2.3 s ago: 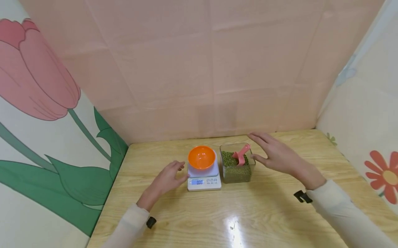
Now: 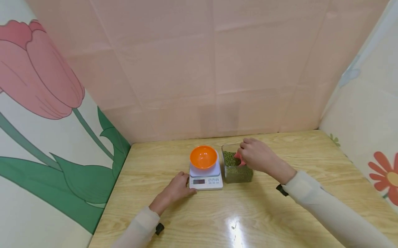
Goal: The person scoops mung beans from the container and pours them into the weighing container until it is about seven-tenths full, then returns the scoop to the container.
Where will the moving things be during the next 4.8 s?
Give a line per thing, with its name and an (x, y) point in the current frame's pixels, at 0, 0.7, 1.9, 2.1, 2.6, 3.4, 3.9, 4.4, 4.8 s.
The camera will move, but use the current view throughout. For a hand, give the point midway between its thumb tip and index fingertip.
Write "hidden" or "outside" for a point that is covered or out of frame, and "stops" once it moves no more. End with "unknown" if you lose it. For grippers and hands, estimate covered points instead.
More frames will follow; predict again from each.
right hand: (252, 156) (255, 155) (261, 152) (260, 153) (259, 154) (257, 154) (255, 155) (251, 156) (249, 158)

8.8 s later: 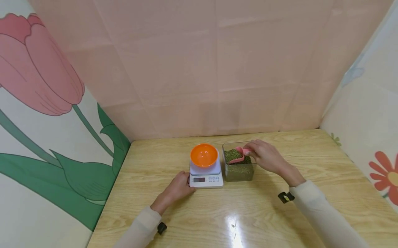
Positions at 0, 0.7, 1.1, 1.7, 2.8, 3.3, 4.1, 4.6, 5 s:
pink plastic scoop: (239, 154) (239, 153) (240, 152) (241, 150) (241, 146) (239, 145) (231, 143) (227, 143) (222, 143)
right hand: (252, 151) (254, 150) (255, 149) (257, 148) (259, 146) (257, 144) (248, 142) (243, 141) (238, 140)

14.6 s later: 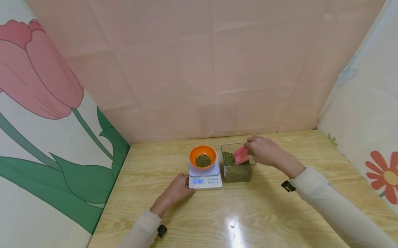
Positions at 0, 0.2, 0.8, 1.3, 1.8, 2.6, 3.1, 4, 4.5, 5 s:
right hand: (256, 152) (255, 153) (253, 153) (251, 154) (250, 156) (247, 157) (247, 156) (246, 154) stops

